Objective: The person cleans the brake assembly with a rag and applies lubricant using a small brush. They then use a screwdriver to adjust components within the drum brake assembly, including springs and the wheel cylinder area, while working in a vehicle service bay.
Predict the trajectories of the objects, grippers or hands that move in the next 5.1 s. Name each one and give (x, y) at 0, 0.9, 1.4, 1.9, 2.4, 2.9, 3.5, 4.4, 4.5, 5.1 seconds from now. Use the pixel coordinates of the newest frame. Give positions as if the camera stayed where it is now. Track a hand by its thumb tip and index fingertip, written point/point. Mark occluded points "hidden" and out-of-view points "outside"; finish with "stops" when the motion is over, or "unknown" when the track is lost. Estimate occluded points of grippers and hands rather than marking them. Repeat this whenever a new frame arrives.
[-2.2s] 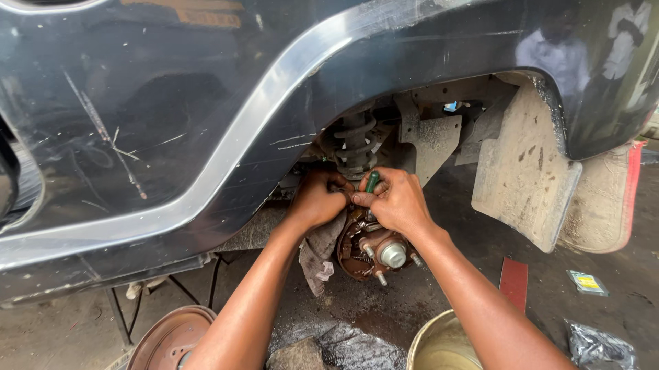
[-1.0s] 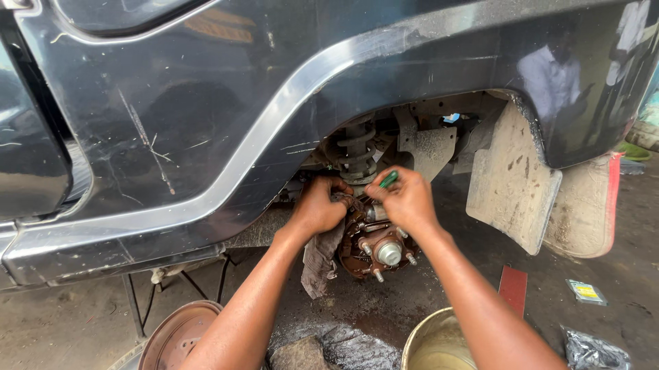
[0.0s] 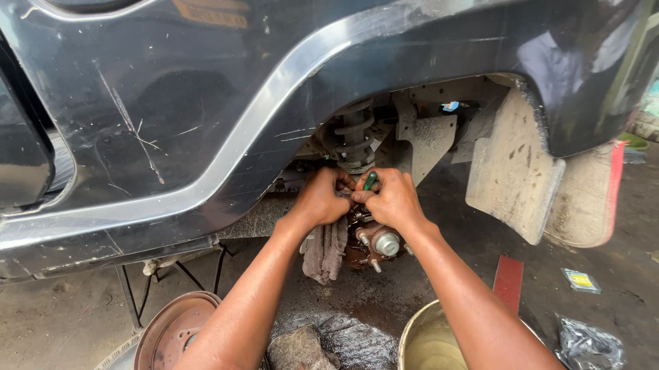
grey-brown cloth rag: (325, 247) (337, 233) (298, 230) (310, 246) (323, 256) (318, 256) (317, 257) (319, 258) stops
green-handled screwdriver: (368, 185) (389, 173) (378, 181) (380, 180) (383, 179) (388, 178) (390, 175) (386, 176) stops
left hand: (357, 198)/(349, 186) (325, 163)/(326, 159) (313, 171)/(312, 175) (340, 176)/(330, 176) (357, 197)/(350, 192) (357, 198)/(350, 193) (357, 195)/(348, 190) (357, 195)/(347, 193) (357, 194)/(343, 192) (357, 194)/(341, 191)
right hand: (354, 194)/(361, 192) (372, 178)/(379, 175) (365, 184)/(372, 182) (367, 184)/(371, 184) (371, 182)/(375, 180) (378, 179)/(380, 179) (376, 176)/(378, 176) stops

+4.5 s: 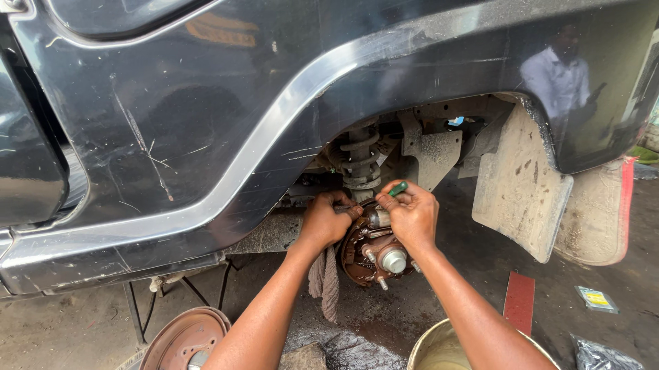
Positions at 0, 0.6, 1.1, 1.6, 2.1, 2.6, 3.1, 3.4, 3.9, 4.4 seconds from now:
grey-brown cloth rag: (324, 274) (326, 276) (325, 278) (324, 277) (341, 271) (357, 292) (349, 275) (348, 271) stops
green-handled screwdriver: (389, 193) (386, 196) (385, 194) (387, 190) (422, 179) (427, 186) (394, 200) (386, 194) (407, 170) (392, 189)
left hand: (361, 211)/(347, 209) (361, 211)/(345, 207) (360, 210)/(345, 209) (359, 209)/(346, 208) (372, 204)/(377, 195) (376, 218)/(370, 217) (359, 225)/(365, 204) (367, 222)/(369, 206) (365, 219)/(366, 210) (360, 220)/(360, 214)
right hand: (379, 196)/(381, 193) (377, 196)/(378, 195) (376, 196)/(375, 193) (378, 191)/(377, 190) (408, 175)/(410, 177) (412, 184)/(414, 188) (383, 202)/(384, 201) (377, 199)/(377, 198) (391, 179)/(390, 178) (382, 194)/(381, 194)

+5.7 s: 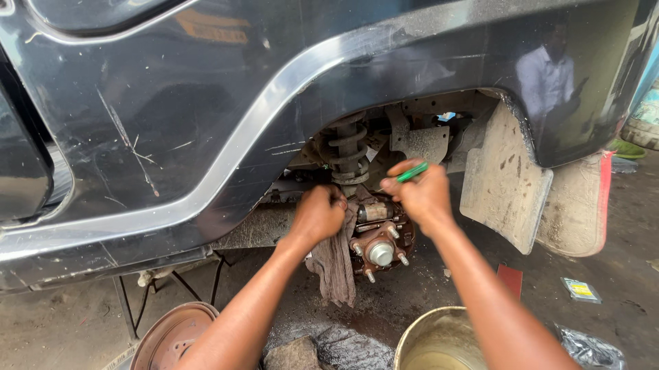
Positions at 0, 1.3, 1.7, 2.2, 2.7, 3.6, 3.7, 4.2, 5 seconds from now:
grey-brown cloth rag: (335, 259) (347, 299) (335, 301) (355, 295) (351, 274) (351, 273) (347, 273) (362, 270) (393, 278)
green-handled screwdriver: (404, 177) (428, 201) (445, 225) (405, 247) (414, 242) (429, 234) (431, 233) (424, 205) (412, 234)
left hand: (340, 206)/(343, 205) (342, 253)/(356, 230) (332, 252)/(329, 245) (366, 234)/(362, 225) (373, 215)/(375, 193) (369, 225)/(356, 181) (363, 228)/(349, 191) (402, 207)/(383, 215) (385, 241)/(391, 224)
right hand: (383, 184)/(389, 180) (409, 209)/(417, 209) (421, 232)/(433, 237) (391, 237)/(411, 244) (403, 227)/(402, 266) (404, 226)/(413, 265) (414, 220)/(422, 257) (401, 223)/(399, 212) (427, 240)/(407, 215)

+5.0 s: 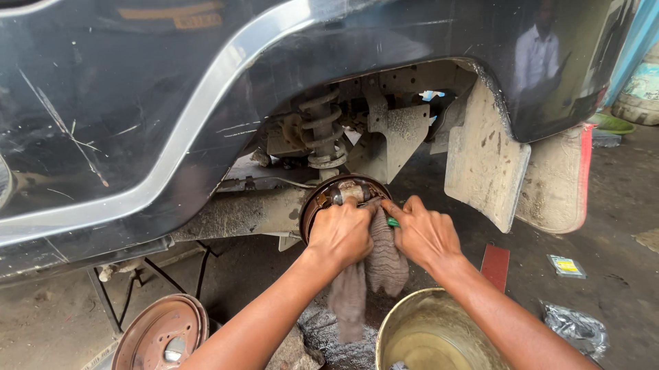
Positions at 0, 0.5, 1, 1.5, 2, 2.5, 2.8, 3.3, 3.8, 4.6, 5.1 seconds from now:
grey-brown cloth rag: (369, 267) (362, 280) (366, 271) (361, 261) (364, 267) stops
green-handled screwdriver: (390, 221) (387, 223) (383, 224) (393, 213) (386, 229) (388, 226) (409, 222) (423, 207) (414, 206) (405, 208) (407, 212)
left hand: (360, 229)/(366, 212) (362, 231)/(360, 225) (362, 236)/(357, 226) (357, 225)/(367, 211) (365, 214)/(364, 209) (366, 213)/(365, 208) (361, 224)/(370, 214) (364, 218)/(367, 210) (368, 211)/(367, 206) stops
right hand: (406, 227)/(385, 202) (396, 229)/(397, 226) (408, 229)/(393, 212) (403, 223)/(398, 210) (412, 237)/(390, 214) (411, 240)/(398, 216) (411, 227)/(417, 228) (409, 196)/(406, 209) (398, 198)/(397, 208) (390, 205)/(390, 212) (394, 207)/(394, 207)

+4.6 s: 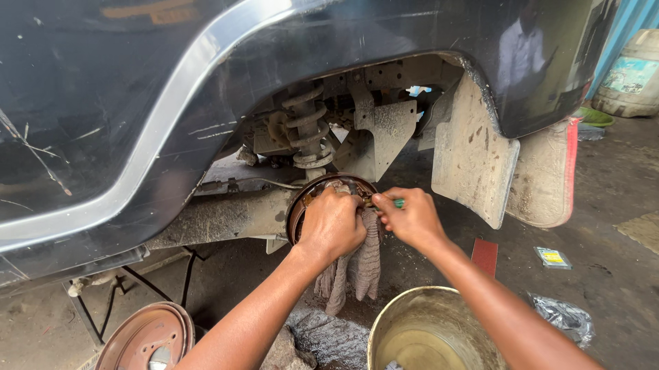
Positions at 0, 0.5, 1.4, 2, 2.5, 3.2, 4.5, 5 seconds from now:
grey-brown cloth rag: (353, 262) (353, 264) (352, 257) (297, 277) (317, 303) (316, 305) (352, 286) (339, 295)
green-handled screwdriver: (391, 203) (393, 207) (388, 207) (396, 235) (403, 260) (407, 263) (412, 261) (418, 263)
left hand: (350, 216)/(356, 206) (354, 213)/(353, 207) (334, 220)/(343, 215) (304, 180)/(307, 182) (307, 241)/(304, 233) (313, 291)/(329, 272) (361, 279)/(386, 258) (331, 292)/(353, 261)
right hand: (376, 201)/(377, 208) (380, 203)/(380, 202) (385, 207)/(385, 210) (394, 219)/(398, 221) (398, 256)/(399, 255) (400, 262)/(406, 261) (405, 266)/(412, 262) (412, 266)/(418, 263)

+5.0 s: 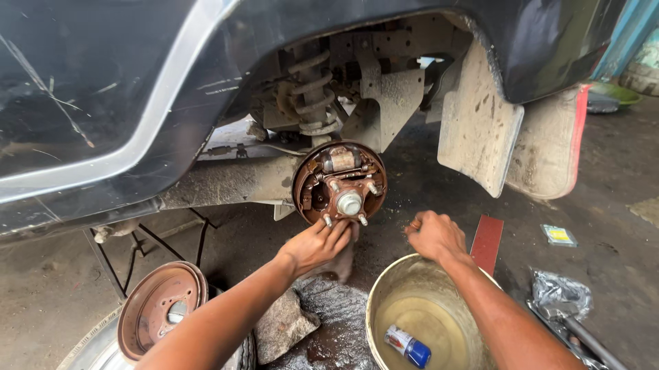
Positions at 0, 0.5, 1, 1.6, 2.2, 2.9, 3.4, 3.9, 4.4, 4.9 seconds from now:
grey-brown cloth rag: (338, 257) (353, 264) (306, 262) (377, 222) (387, 227) (379, 230) (376, 224) (374, 215) (377, 222) (377, 215)
green-handled screwdriver: (414, 229) (422, 233) (415, 237) (421, 236) (419, 231) (437, 228) (439, 222) (441, 230) (437, 229) hidden
left hand: (331, 254)/(352, 226) (342, 248)/(359, 225) (308, 259)/(334, 239) (380, 265)/(394, 217) (394, 256)/(397, 219) (394, 257)/(396, 246) (422, 242)/(421, 235) (434, 208)/(417, 197) (439, 168)/(415, 165) (439, 207)/(416, 198)
right hand: (408, 232)/(414, 230) (416, 237)/(422, 235) (412, 241)/(417, 239) (418, 240)/(419, 236) (413, 235)/(420, 233) (430, 229)/(437, 229) (441, 223)/(444, 223) (436, 232)/(442, 230) (428, 236)/(439, 233) (434, 231)/(446, 227)

